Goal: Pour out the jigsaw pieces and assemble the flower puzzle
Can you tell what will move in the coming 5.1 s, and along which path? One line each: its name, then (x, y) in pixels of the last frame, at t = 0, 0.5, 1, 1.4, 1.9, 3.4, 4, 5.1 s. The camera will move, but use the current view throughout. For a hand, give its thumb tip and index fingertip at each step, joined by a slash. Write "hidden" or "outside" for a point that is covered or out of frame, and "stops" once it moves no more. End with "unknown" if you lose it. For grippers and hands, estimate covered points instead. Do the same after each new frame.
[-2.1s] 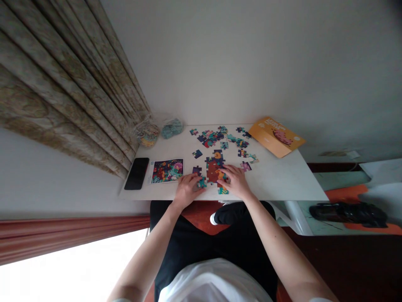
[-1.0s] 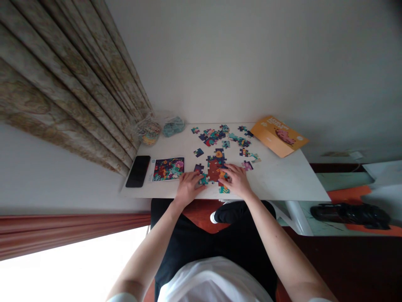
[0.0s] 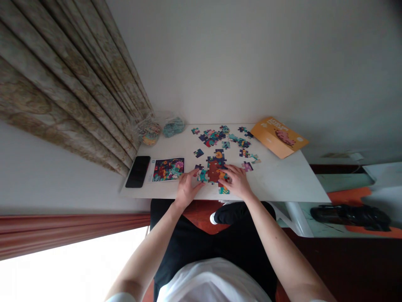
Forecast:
teal jigsaw piece: (203, 175) (204, 175) (215, 179) (220, 180) (238, 178) (230, 177) stops
left hand: (203, 181)/(197, 170) (204, 182)/(199, 170) (212, 183)/(216, 172) (215, 180)/(214, 168) (215, 183)/(220, 182) (223, 191)/(225, 182) (231, 194)/(232, 180) (230, 193)/(232, 181)
right hand: (220, 178)/(219, 172) (220, 178)/(219, 172) (218, 179)/(217, 171) (221, 182)/(220, 178) (239, 179)/(241, 172) (239, 171)/(238, 170) (236, 182)/(234, 177) (251, 173)/(249, 178)

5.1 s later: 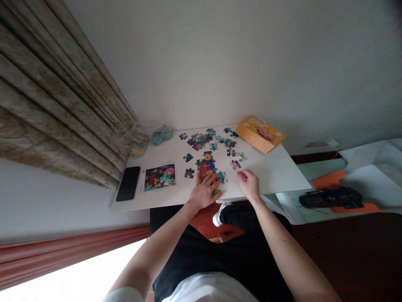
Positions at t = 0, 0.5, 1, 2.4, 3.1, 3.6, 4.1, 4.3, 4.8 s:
mint green jigsaw piece: (220, 139) (220, 139) (219, 138) (230, 174) stops
pale green and white jigsaw piece: (241, 156) (241, 156) (241, 156) (241, 156) (241, 156) (241, 156) (241, 155) (243, 161) (235, 183)
right hand: (239, 171)/(238, 177) (231, 157)/(230, 158) (219, 140)/(219, 133) (230, 175)/(230, 172) (229, 176)/(230, 173) (237, 156)/(243, 154) (239, 157)/(243, 154) (243, 158)/(245, 154) (237, 181)/(237, 180)

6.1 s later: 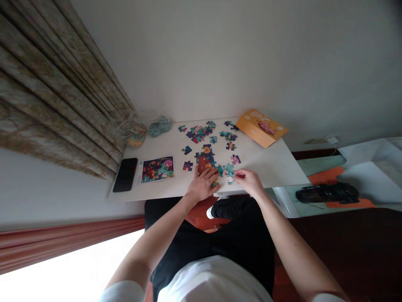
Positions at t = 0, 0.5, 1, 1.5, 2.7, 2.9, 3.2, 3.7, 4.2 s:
pale green and white jigsaw piece: (231, 178) (230, 178) (230, 178) (231, 178) (240, 177) stops
right hand: (233, 176)/(232, 175) (232, 176)/(233, 175) (232, 177)/(233, 175) (232, 177)/(233, 175) (242, 176)/(241, 174) stops

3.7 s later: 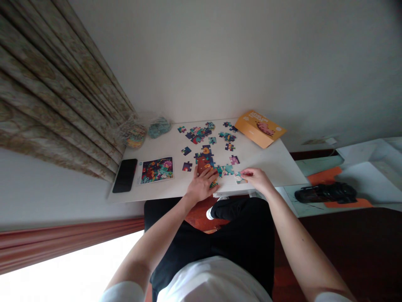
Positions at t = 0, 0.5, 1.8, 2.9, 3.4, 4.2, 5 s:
purple, teal and white jigsaw piece: hidden hidden hidden (192, 129) (184, 125) (229, 182) (230, 179)
left hand: (219, 185)/(220, 175) (219, 185)/(220, 176) (219, 186)/(219, 173) (192, 132)/(195, 128) (186, 129)/(187, 125) (230, 189)/(228, 178) (220, 187)/(223, 177)
right hand: (240, 176)/(239, 175) (241, 176)/(239, 176) (241, 167)/(241, 169) (227, 144)/(227, 140) (228, 150)/(228, 147) (234, 185)/(233, 182) (234, 176)/(234, 179)

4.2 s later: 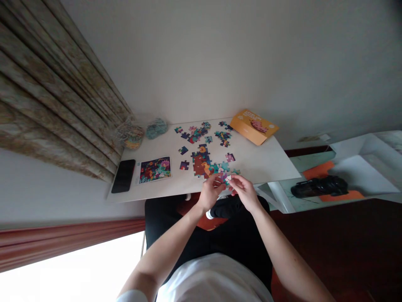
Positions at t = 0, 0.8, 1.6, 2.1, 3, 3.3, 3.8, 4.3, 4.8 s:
left hand: (226, 185)/(224, 175) (216, 184)/(219, 174) (216, 183)/(220, 174) (221, 184)/(225, 173) (213, 184)/(212, 170) (213, 183)/(212, 171) stops
right hand: (229, 180)/(229, 179) (229, 172)/(230, 176) (226, 183)/(225, 175) (235, 181)/(236, 171) (229, 186)/(227, 175) (229, 186)/(227, 175) (230, 186)/(231, 172) (229, 186)/(231, 172) (233, 160)/(232, 154)

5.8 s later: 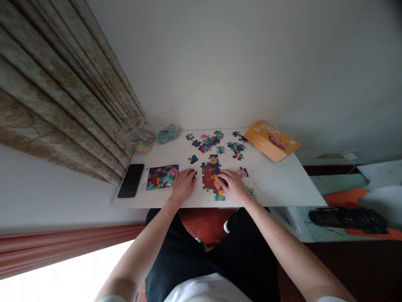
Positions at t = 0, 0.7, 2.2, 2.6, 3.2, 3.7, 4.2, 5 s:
green and orange jigsaw piece: hidden hidden (227, 139) (227, 137) (230, 144) (231, 173) (229, 184) (228, 192)
left hand: (194, 178)/(197, 172) (206, 155)/(208, 148) (201, 150)/(199, 144) (200, 153)/(202, 147) (201, 150)/(204, 145) (221, 194)/(224, 188) (222, 200)/(224, 187) (222, 199)/(224, 185)
right hand: (219, 180)/(215, 177) (220, 176)/(217, 175) (226, 138)/(227, 134) (226, 137)/(226, 133) (231, 143)/(234, 141) (233, 173)/(232, 169) (232, 185)/(230, 180) (229, 191)/(228, 189)

